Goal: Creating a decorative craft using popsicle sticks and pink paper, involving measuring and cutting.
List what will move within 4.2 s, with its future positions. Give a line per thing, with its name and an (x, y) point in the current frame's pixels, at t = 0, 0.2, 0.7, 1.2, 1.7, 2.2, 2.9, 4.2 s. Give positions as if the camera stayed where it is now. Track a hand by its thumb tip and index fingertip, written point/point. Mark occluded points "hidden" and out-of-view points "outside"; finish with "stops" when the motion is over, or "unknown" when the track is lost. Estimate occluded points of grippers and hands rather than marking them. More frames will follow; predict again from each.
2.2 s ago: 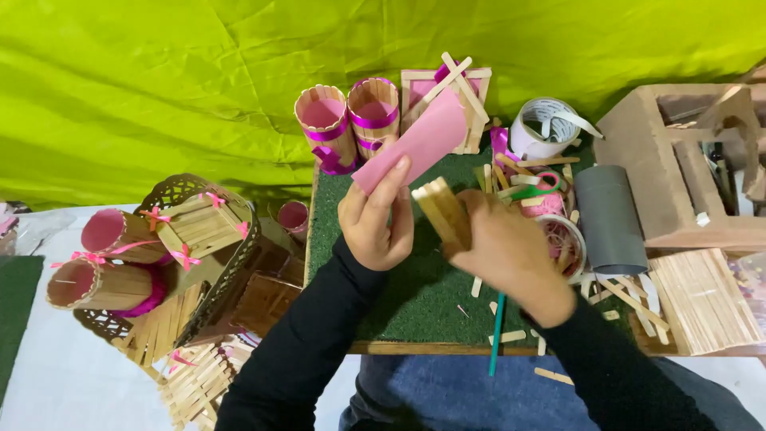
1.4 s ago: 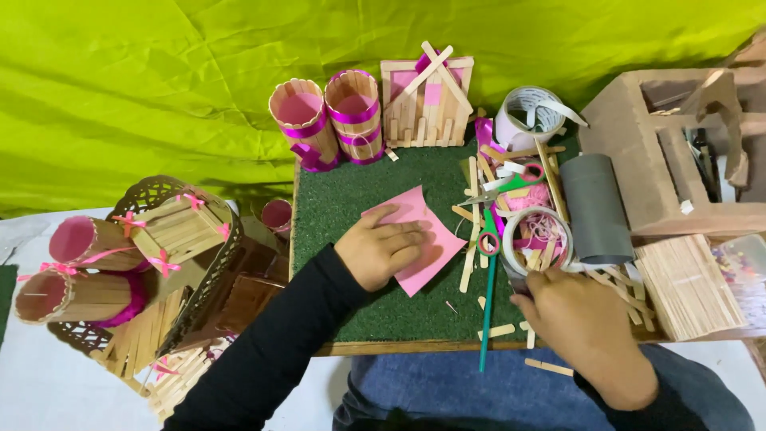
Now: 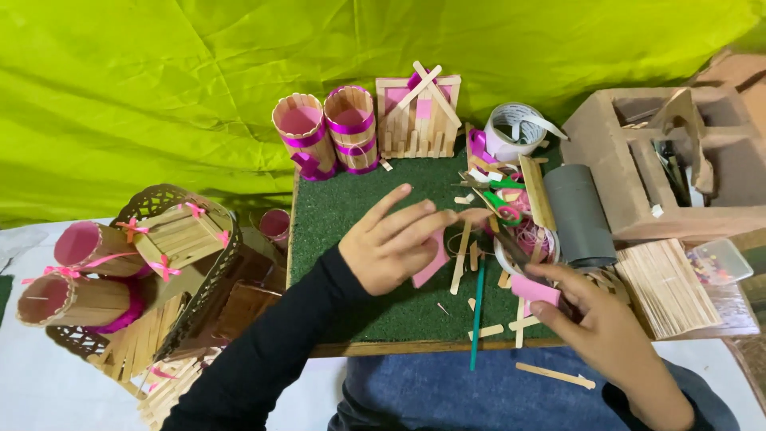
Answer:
pink paper square: (431, 248) (421, 244) (412, 221) (409, 222) (363, 206) (414, 228) (412, 224) (455, 211)
metal ruler: (527, 266) (518, 276) (503, 281) (491, 250) (463, 254) (426, 264) (417, 258) (399, 259)
small pink paper scrap: (535, 290) (461, 277) stops
left hand: (436, 237)/(425, 250) (395, 232)/(412, 233) (399, 241)/(404, 214) (404, 260)/(394, 208) (343, 226)/(345, 184) (402, 254)/(379, 203) (414, 269)/(396, 219) (395, 235)/(398, 237)
right hand: (538, 307)/(527, 270) (554, 302)/(521, 280) (550, 345)/(526, 327) (518, 352)/(510, 321) (480, 329)/(475, 302) (449, 333)/(449, 287) (451, 286)/(446, 264) (490, 229)/(498, 188)

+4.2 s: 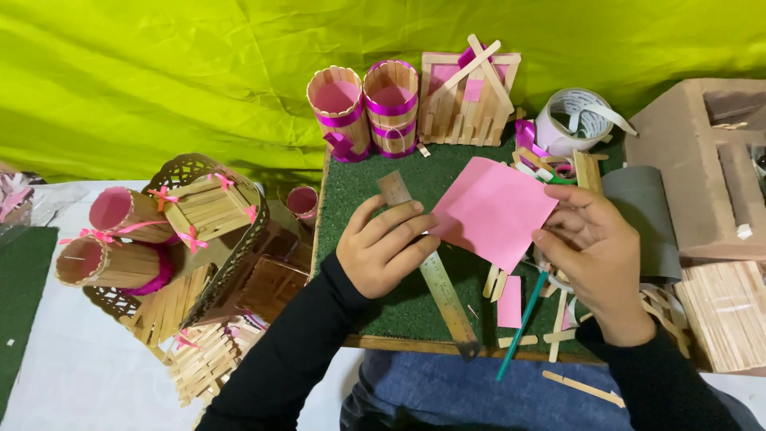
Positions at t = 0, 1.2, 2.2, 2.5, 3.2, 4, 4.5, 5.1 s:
pink paper square: (494, 212) (454, 243) (452, 247) (451, 245) stops
metal ruler: (430, 265) (425, 283) (430, 292) (432, 290) stops
left hand: (428, 238)/(431, 240) (434, 244)/(440, 246) (438, 278)/(441, 246) (440, 279)/(437, 216) stops
right hand: (533, 236)/(548, 191) (465, 216)/(459, 204) (457, 281)/(456, 239) (456, 280)/(453, 238) (459, 277)/(453, 240) (460, 274)/(451, 240) (461, 275)/(462, 235) (461, 275)/(461, 236)

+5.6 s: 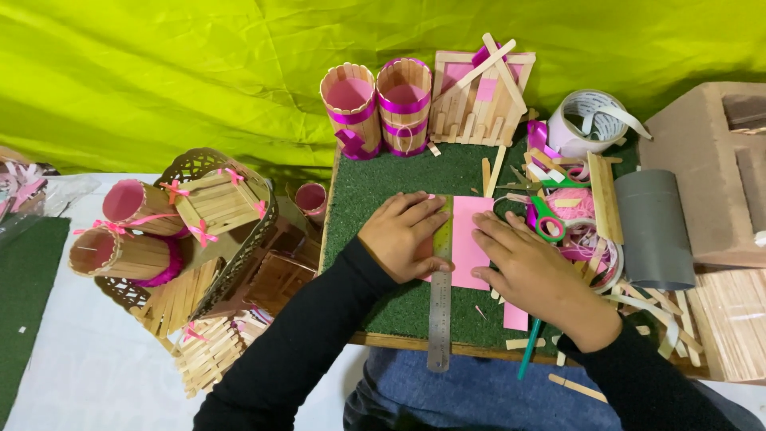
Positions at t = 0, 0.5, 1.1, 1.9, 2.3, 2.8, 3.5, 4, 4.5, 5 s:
teal pencil: (529, 346) (529, 346) (529, 346) (529, 346) (534, 341) (477, 253) (467, 261) (471, 330) (481, 349) (516, 287)
small pink paper scrap: (516, 315) (516, 315) (516, 315) (516, 315) (536, 299) hidden hidden (519, 251) stops
left hand: (449, 273)/(447, 214) (447, 280)/(448, 214) (447, 277)/(446, 211) (446, 276)/(446, 211) (445, 279)/(445, 213) (447, 280)/(447, 214) (445, 280)/(446, 216) (445, 278)/(447, 212) (446, 279)/(447, 213) (431, 265)/(455, 218)
right hand: (471, 275)/(470, 234) (470, 275)/(470, 234) (532, 226)/(525, 207) (619, 187)/(618, 178) (574, 301)/(553, 289) (481, 231)/(467, 215) (472, 240)/(464, 231) (471, 308)/(458, 298) (474, 326)/(458, 316) (546, 267)/(494, 235)

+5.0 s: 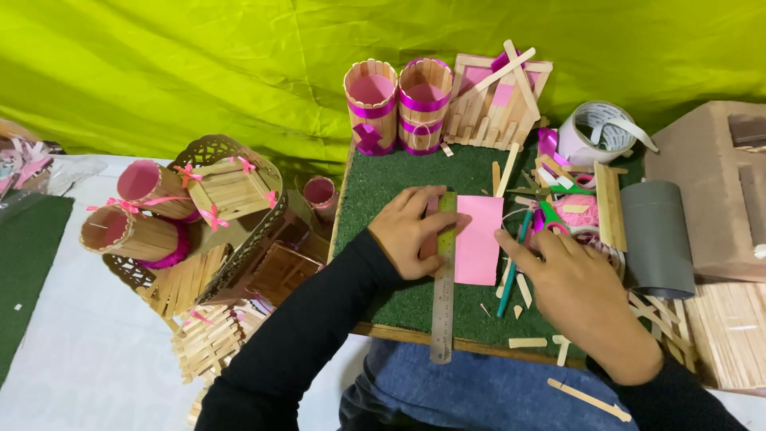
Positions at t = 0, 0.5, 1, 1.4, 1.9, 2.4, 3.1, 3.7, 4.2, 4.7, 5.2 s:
pink paper square: (463, 238) (466, 238) (506, 205) (508, 141) (487, 124) (478, 123) (492, 183) stops
green and pink scissors: (552, 205) (552, 205) (552, 205) (552, 205) (549, 214) (569, 210) (574, 200) (545, 211) (541, 221) (571, 210) (641, 199)
left hand: (439, 261)/(465, 216) (449, 264)/(436, 223) (497, 227)/(498, 190) (496, 170)/(483, 114) (484, 176)/(449, 105) (479, 175)/(440, 109) (521, 201)/(510, 182) (476, 164)/(472, 174) (508, 194)/(490, 182) (453, 150)/(456, 143) (508, 207)/(505, 200)
right hand: (551, 268)/(503, 234) (495, 229)/(494, 184) (549, 213)/(565, 141) (624, 174)/(620, 154) (547, 228)/(554, 190) (602, 220)/(584, 203) (572, 216)/(591, 171) (562, 222)/(559, 198) (550, 235)/(544, 205) (575, 223)/(573, 186) (598, 209)/(662, 174)

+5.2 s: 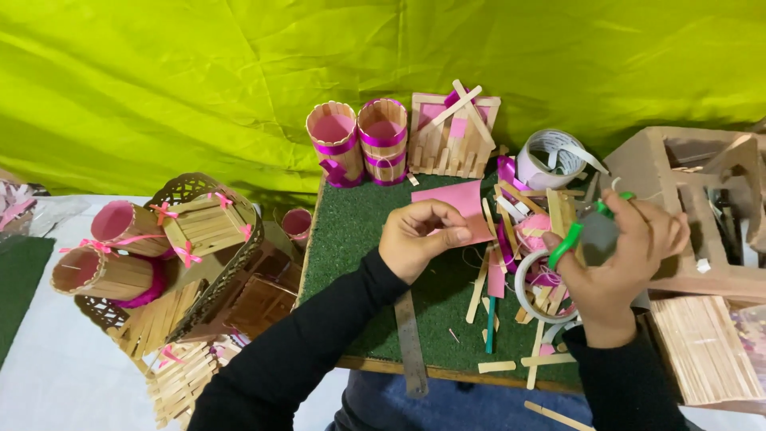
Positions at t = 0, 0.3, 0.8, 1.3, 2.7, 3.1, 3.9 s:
green and pink scissors: (583, 223) (565, 235) (579, 237) (572, 236) (537, 255) (535, 258) (576, 230)
left hand: (467, 233)/(463, 227) (471, 238)/(476, 231) (483, 250)/(487, 261) (483, 255)/(483, 245) (511, 288)/(475, 255) (507, 293)/(474, 257) (481, 242)/(494, 239)
right hand: (551, 233)/(604, 198) (526, 247)/(577, 213) (541, 241)/(594, 211) (533, 246)/(575, 210) (500, 282)/(520, 233) (504, 290)/(519, 232) (546, 237)/(581, 206)

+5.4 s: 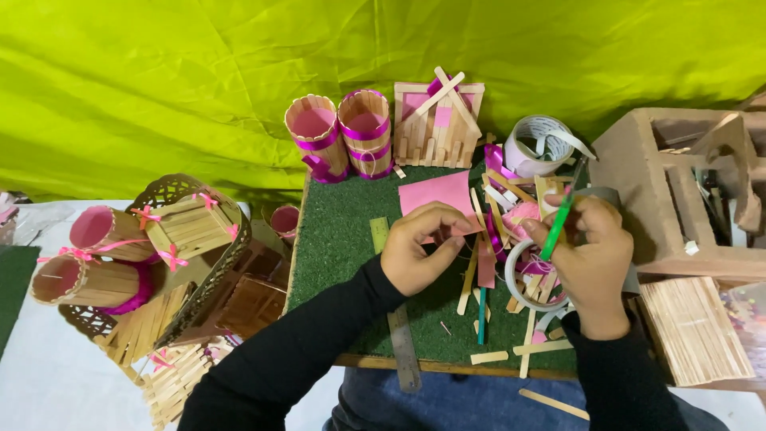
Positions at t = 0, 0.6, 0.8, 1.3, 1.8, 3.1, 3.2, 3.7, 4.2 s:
pink paper square: (437, 201) (444, 206) (468, 188) (421, 153) (447, 175) (446, 172) (446, 172) (443, 170) (451, 176)
green and pink scissors: (561, 217) (481, 240) (508, 244) (512, 230) (493, 255) (492, 250) stops
left hand: (459, 235)/(468, 231) (426, 222)/(419, 213) (451, 216)/(442, 194) (425, 196)/(397, 147) (440, 219)/(425, 162) (445, 223)/(422, 155) stops
right hand: (526, 226)/(548, 210) (497, 233)/(481, 224) (509, 219)/(505, 223) (485, 269)/(493, 228) (470, 291)/(477, 269) (474, 292)/(477, 265) (474, 292)/(477, 265) (469, 288)/(477, 262) (471, 288)/(473, 259)

